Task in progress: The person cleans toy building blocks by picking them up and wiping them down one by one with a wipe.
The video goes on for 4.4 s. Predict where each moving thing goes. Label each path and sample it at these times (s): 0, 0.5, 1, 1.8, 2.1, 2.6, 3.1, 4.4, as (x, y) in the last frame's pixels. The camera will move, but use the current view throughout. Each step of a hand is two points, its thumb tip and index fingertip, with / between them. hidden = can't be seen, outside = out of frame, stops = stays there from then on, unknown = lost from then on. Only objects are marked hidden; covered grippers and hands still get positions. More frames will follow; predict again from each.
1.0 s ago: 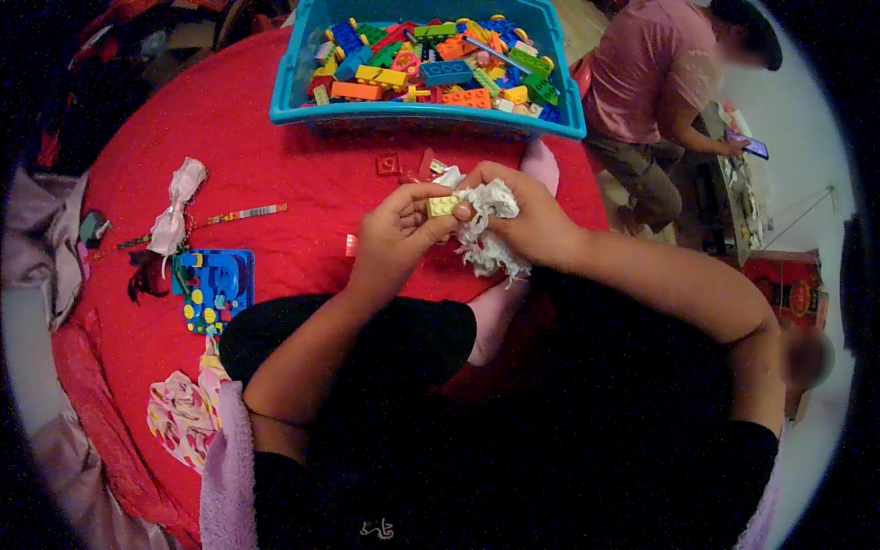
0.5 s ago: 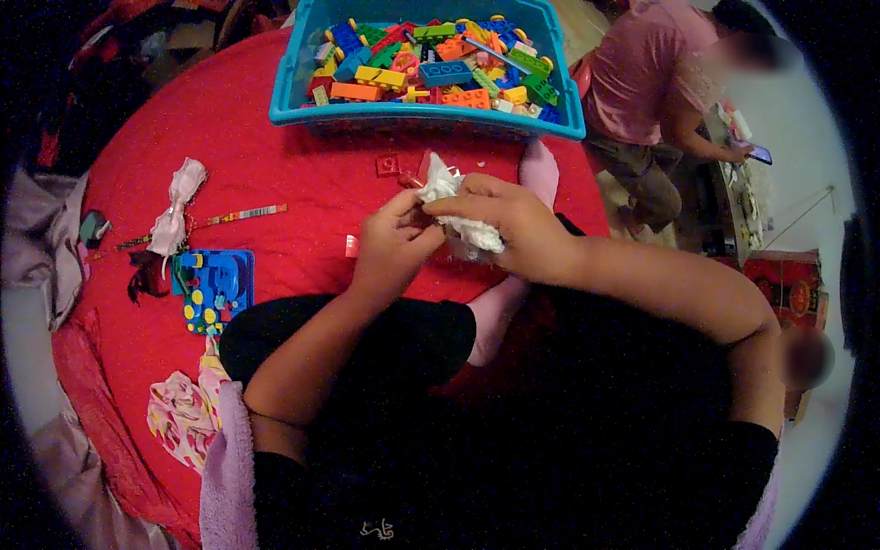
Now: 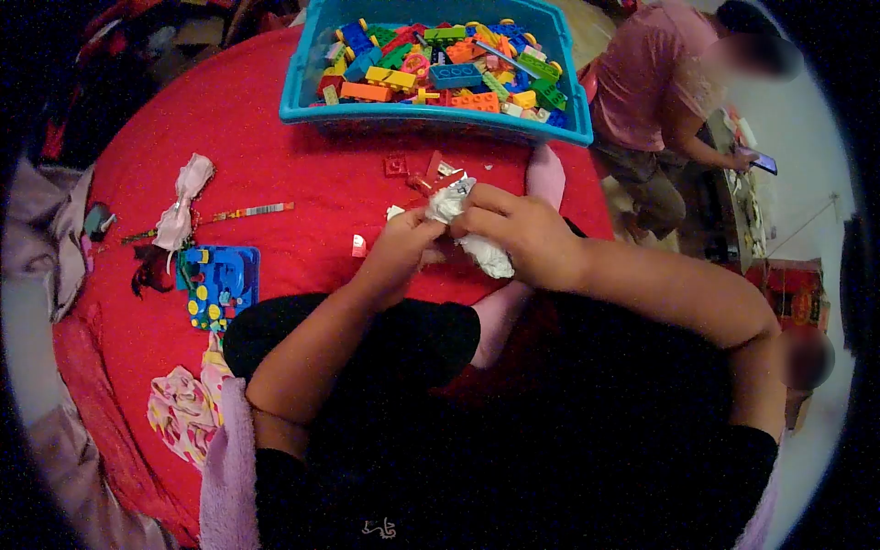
crumpled white wipe: (467, 227) (491, 245) (503, 211) (505, 212) (506, 197) (494, 199) (472, 205) (500, 186)
pale yellow building block: (457, 227) (460, 237) (513, 20) (501, 21) stops
pale yellow building block: (393, 212) (393, 212) (393, 212) (399, 203) (464, 202) (461, 203) (452, 214) (432, 166)
left hand: (450, 215)/(457, 214) (457, 241)/(459, 237) (361, 263)/(354, 242) (390, 211)/(387, 201) (459, 211)/(458, 202) (454, 213)/(450, 198) (452, 219)/(465, 214) (414, 167)/(429, 166)
right hand: (481, 254)/(459, 230) (484, 255)/(468, 229) (494, 186)/(493, 168) (506, 203)/(495, 184) (509, 203)/(497, 175) (504, 208)/(492, 188) (486, 232)/(473, 207) (502, 200)/(498, 177)

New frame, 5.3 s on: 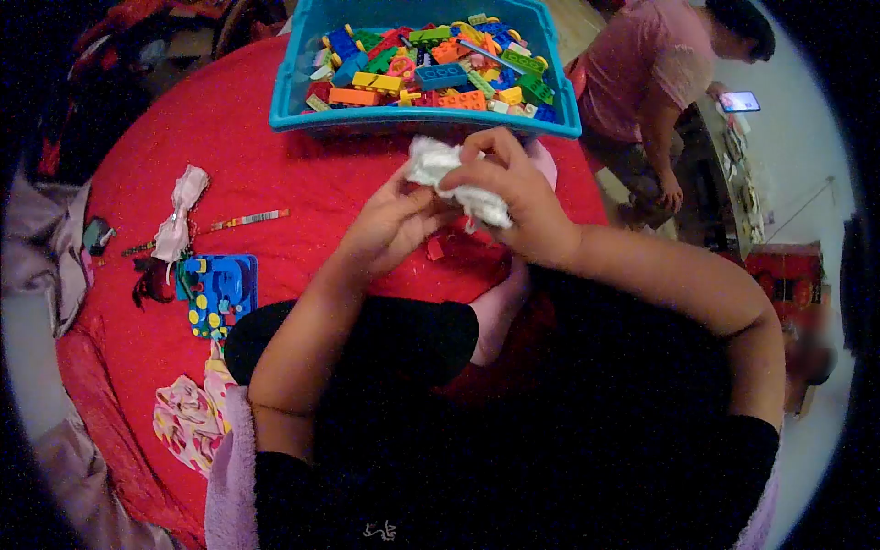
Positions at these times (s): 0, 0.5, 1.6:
crumpled white wipe: (458, 181) (462, 174) (469, 195)
left hand: (432, 187)/(441, 159) (438, 189)/(450, 165) (444, 203)/(432, 159)

